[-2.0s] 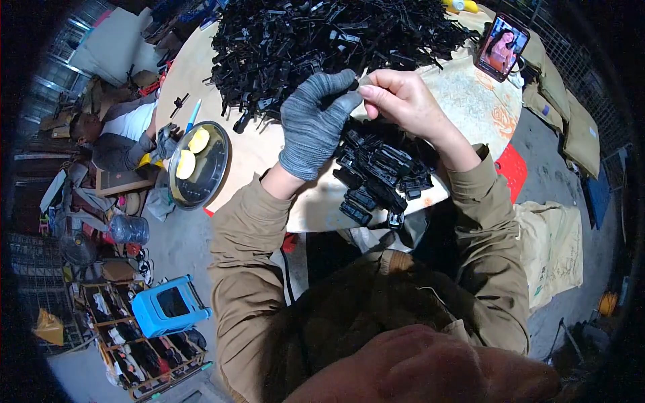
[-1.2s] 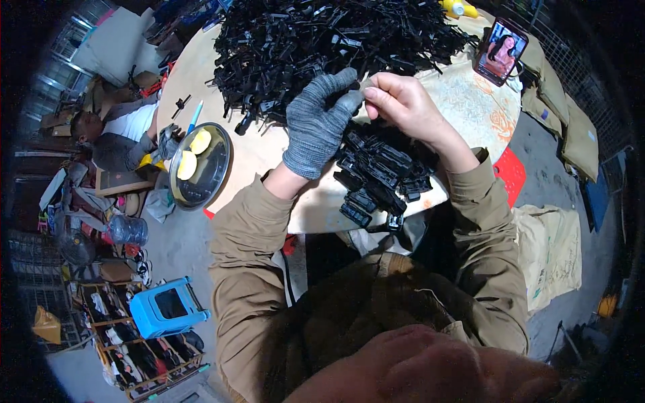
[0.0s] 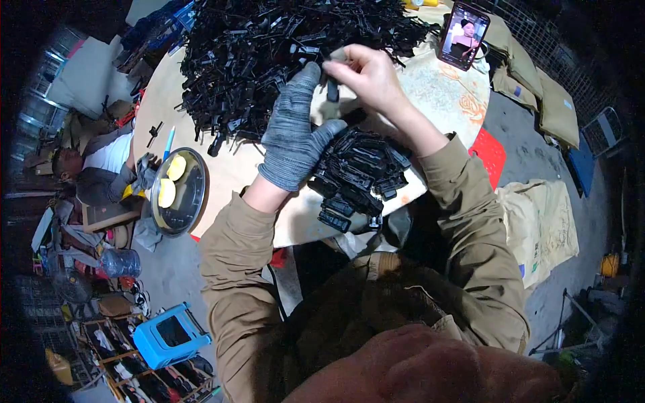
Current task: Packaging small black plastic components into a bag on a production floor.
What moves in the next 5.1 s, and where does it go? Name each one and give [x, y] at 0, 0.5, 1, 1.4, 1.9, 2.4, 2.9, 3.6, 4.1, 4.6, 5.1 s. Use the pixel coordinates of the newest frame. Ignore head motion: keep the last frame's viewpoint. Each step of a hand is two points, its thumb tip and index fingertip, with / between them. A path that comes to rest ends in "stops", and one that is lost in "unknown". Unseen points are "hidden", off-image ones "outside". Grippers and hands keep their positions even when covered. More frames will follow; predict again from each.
small metal trimming blade: hidden [329, 89] [327, 106] [329, 96] [319, 92] [323, 92] [331, 91] [320, 92] [322, 88] [379, 62] [370, 73]
black plastic clip: [332, 87] [318, 98] [317, 101] [312, 99] [305, 96] [299, 90] [312, 97] [305, 98] [307, 106] [350, 120] [350, 120]
left hand: [337, 116]/[315, 70] [307, 103]/[315, 85] [318, 113]/[309, 77] [322, 114]/[310, 77] [314, 104]/[303, 83] [301, 98]/[291, 76] [320, 108]/[316, 77] [320, 106]/[308, 82] [316, 109]/[312, 93] [330, 125]/[339, 90] [340, 137]/[332, 76]
right hand: [326, 68]/[330, 63] [333, 89]/[326, 83] [321, 118]/[322, 114] [319, 111]/[326, 106] [322, 95]/[322, 104] [319, 100]/[320, 96] [323, 104]/[326, 94] [322, 102]/[327, 115] [319, 105]/[330, 120] [373, 66]/[377, 56] [373, 78]/[380, 69]

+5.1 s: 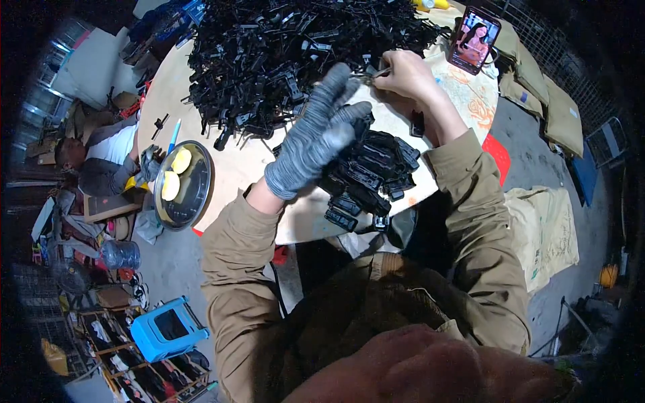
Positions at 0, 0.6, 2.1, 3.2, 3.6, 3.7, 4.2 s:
small metal trimming blade: [381, 74] [340, 96] [331, 86] [337, 92] [331, 87] stops
black plastic clip: [371, 74] [327, 99] [319, 96] [322, 99] [316, 98] [313, 102] [318, 98]
left hand: [353, 135]/[345, 74] [348, 119]/[324, 66] [331, 104]/[320, 85] [344, 116]/[331, 76] [333, 106]/[323, 89] [333, 108]/[325, 93] [337, 104]/[326, 88]
right hand: [384, 78]/[390, 70] [325, 107]/[335, 106] [332, 96]/[333, 104] [331, 101]/[334, 93] [332, 98]/[330, 108] [331, 100]/[335, 114] [335, 97]/[337, 108]

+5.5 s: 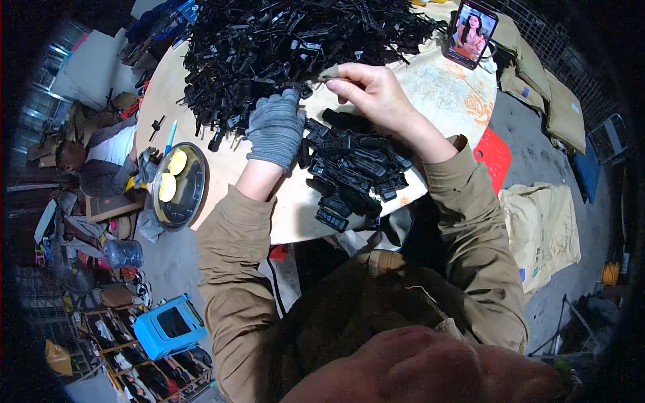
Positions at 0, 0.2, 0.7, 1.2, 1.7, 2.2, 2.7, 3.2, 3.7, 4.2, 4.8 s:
small metal trimming blade: [332, 79] [329, 86] [329, 106] [334, 96] [321, 93] [325, 84] [356, 63] [337, 86] [320, 95] [329, 88] [338, 70]
black plastic clip: [301, 91] [303, 90] [291, 92] [320, 104] [307, 94] [309, 97] [343, 120] hidden hidden hidden hidden
black plastic clip: hidden hidden hidden hidden hidden hidden [341, 85] [325, 105] [314, 92] [315, 98] hidden
left hand: [301, 111]/[292, 94] [299, 105]/[290, 86] [304, 95]/[294, 71] [336, 119]/[327, 73] [326, 102]/[316, 81] [325, 101]/[312, 78] [317, 103]/[310, 76] [326, 111]/[331, 105] [320, 104]/[312, 81] [326, 110]/[319, 86] [276, 149]/[278, 130]
right hand: [331, 84]/[325, 81] [327, 91]/[328, 90] [322, 111]/[319, 97] [319, 107]/[333, 98] [326, 92]/[324, 102] [323, 94]/[325, 103] [343, 73]/[341, 67] [331, 95]/[318, 88] [328, 93]/[329, 102] [330, 89]/[337, 102] [336, 78]/[342, 78]

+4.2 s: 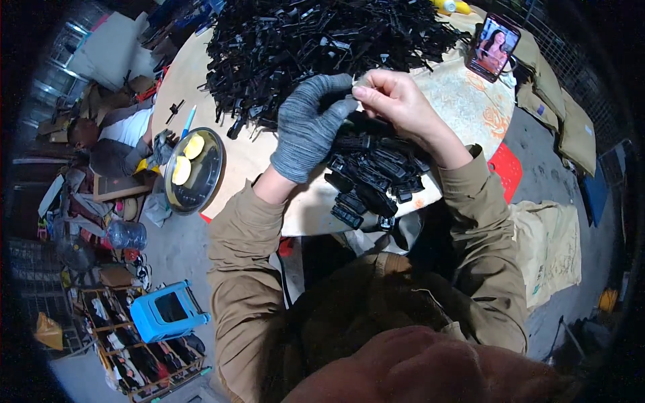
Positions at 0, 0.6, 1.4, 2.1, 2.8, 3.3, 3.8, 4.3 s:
small metal trimming blade: [355, 87] [363, 70] [325, 91] [326, 87] [335, 83] [337, 86] [341, 85] [328, 91]
black plastic clip: hidden [299, 135] [312, 98] [317, 85] [318, 93] [299, 79] [322, 88] [318, 89]
left hand: [350, 107]/[345, 84] [295, 142]/[299, 123] [325, 106]/[322, 73] [330, 95]/[318, 76] [329, 95]/[319, 79] [300, 80]/[294, 63] [325, 94]/[327, 69] [335, 98]/[326, 73]
right hand: [356, 88]/[361, 100] [361, 77]/[366, 78] [319, 102]/[322, 93] [332, 84]/[334, 93] [330, 89]/[336, 104] [329, 97]/[331, 86] [332, 98]/[338, 86] [334, 86]/[339, 101]

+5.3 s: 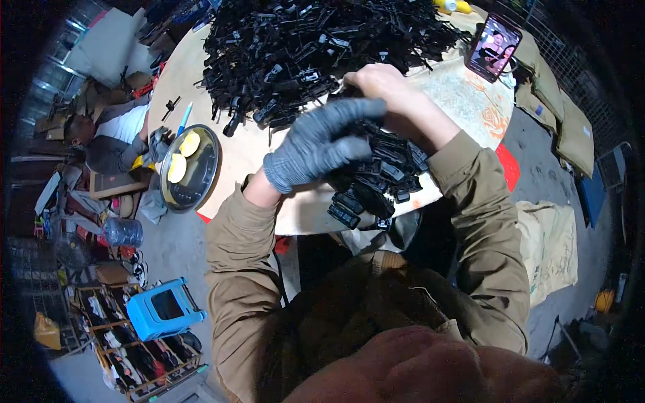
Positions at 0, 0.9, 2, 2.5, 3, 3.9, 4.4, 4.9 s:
small metal trimming blade: hidden [328, 86] [337, 86] [335, 86] [332, 86] [396, 60] [374, 70] [345, 85]
black plastic clip: [348, 91] [311, 83] [322, 90] [341, 107] [320, 85] hidden hidden hidden
black plastic clip: hidden hidden hidden hidden hidden [387, 63] [372, 71] [334, 84]
left hand: [369, 148]/[375, 104] [332, 97]/[316, 67] [348, 107]/[323, 57] [346, 118]/[353, 99] [334, 95]/[321, 70] [377, 151]/[383, 124] [368, 129]/[370, 104] [339, 98]/[326, 65]
right hand: [360, 88]/[352, 84] [335, 82]/[334, 93] [331, 96]/[334, 85] [344, 99]/[334, 93] [340, 85]/[340, 91] [395, 63]/[393, 55] [383, 74]/[385, 74] [342, 91]/[345, 92]

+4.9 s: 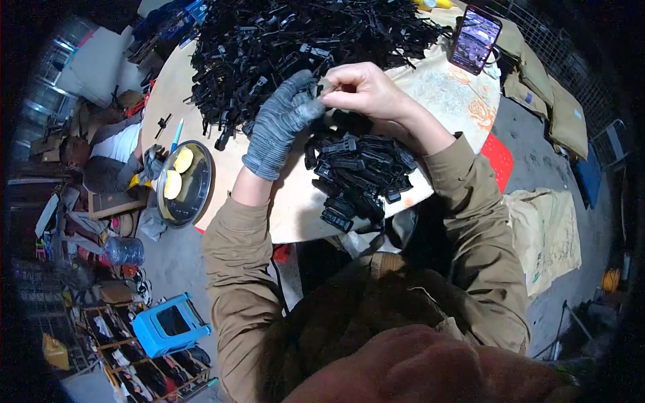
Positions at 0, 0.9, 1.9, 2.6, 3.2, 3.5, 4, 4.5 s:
small metal trimming blade: [328, 92] [314, 91] [328, 90] [316, 94] [320, 91] [394, 36] [369, 56] [340, 82]
black plastic clip: [316, 92] [305, 91] [295, 92] [302, 96] [306, 101] [360, 118] [360, 118] hidden
black plastic clip: hidden hidden hidden hidden hidden hidden [378, 66] [320, 90]
left hand: [322, 105]/[308, 74] [319, 102]/[302, 78] [283, 90]/[293, 69] [319, 102]/[310, 76] [316, 101]/[315, 86] [342, 124]/[349, 88] [359, 141]/[356, 93] [332, 106]/[311, 71]
right hand: [324, 99]/[327, 99] [321, 93]/[323, 104] [321, 101]/[320, 88] [323, 92]/[326, 104] [318, 97]/[325, 108] [381, 45]/[384, 37] [390, 71]/[384, 69] [335, 91]/[332, 88]

